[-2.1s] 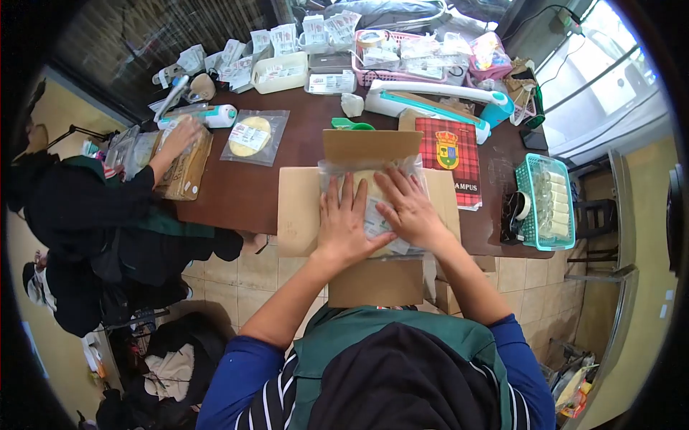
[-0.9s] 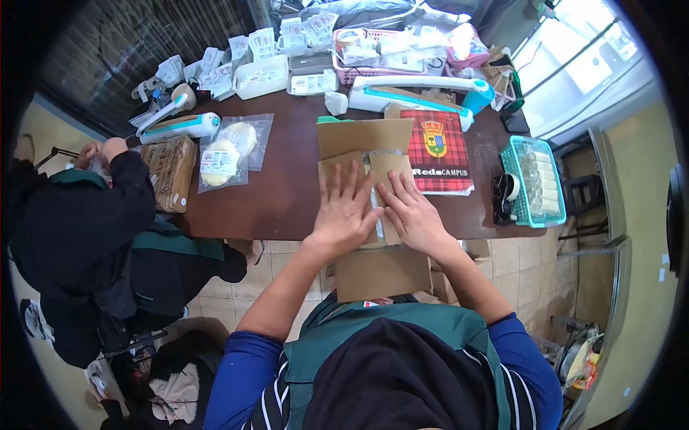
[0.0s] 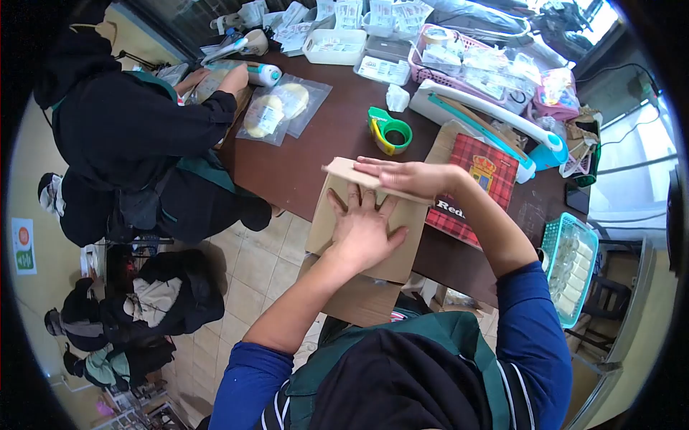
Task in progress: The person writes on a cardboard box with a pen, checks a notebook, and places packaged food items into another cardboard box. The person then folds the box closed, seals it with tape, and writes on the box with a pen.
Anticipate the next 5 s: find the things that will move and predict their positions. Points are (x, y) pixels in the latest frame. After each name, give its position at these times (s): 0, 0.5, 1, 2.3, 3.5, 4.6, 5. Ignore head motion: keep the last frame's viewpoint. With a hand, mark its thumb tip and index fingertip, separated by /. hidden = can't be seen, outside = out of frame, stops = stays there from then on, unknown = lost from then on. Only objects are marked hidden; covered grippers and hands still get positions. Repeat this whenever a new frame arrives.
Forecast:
plain cardboard box: (364, 229) (350, 243) (338, 242) (339, 222) (321, 217) (352, 219) (349, 221)
green and yellow tape dispenser: (390, 131) (390, 131) (390, 131) (387, 127) (383, 227) (352, 212) (429, 247)
left hand: (402, 230)/(391, 190) (274, 263)/(273, 253) (335, 296)/(297, 251) (356, 264)/(369, 206) (317, 203)/(338, 210) (324, 177)/(316, 185) (331, 179)/(302, 161)
right hand: (379, 176)/(360, 165) (371, 223)/(355, 192) (353, 278)/(319, 254) (384, 141)/(383, 112) (392, 257)/(383, 200) (366, 243)/(337, 197) (444, 276)/(428, 237)

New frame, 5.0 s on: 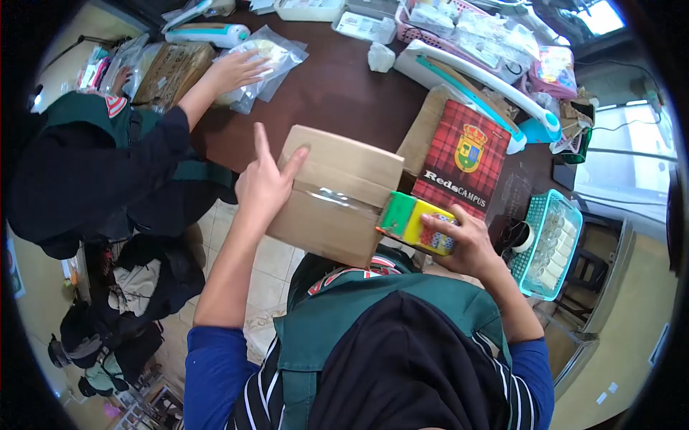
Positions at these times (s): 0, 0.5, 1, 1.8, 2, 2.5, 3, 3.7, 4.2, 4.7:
plain cardboard box: (332, 197) (331, 191) (313, 177) (312, 174) (312, 174) (312, 174) (320, 174) (309, 183) (302, 188) (302, 188)
green and yellow tape dispenser: (418, 224) (414, 229) (474, 246) (491, 242) stops
red plaid notebook: (463, 159) (463, 159) (463, 159) (456, 157) (448, 152) (451, 146) stops
black ballpoint pen: hidden hidden hidden (461, 155) (461, 155) (456, 143) (482, 199) (238, 178) (235, 185) (238, 184)
left hand: (311, 154)/(276, 133) (387, 216)/(401, 167) (395, 210)/(426, 175) (420, 188)/(419, 184) (424, 190)/(428, 197) (393, 231)/(396, 196) (294, 160)/(293, 135) (259, 233)/(222, 188) (258, 236)/(231, 192) (258, 235)/(227, 191)
right hand: (435, 256)/(421, 219) (428, 258)/(423, 228) (451, 263)/(465, 242) (494, 219)/(500, 210) (487, 201)/(497, 193) (445, 158)/(455, 154) (451, 203)/(465, 195) (234, 162)/(247, 175) (240, 166)/(253, 177) (244, 163)/(257, 176)

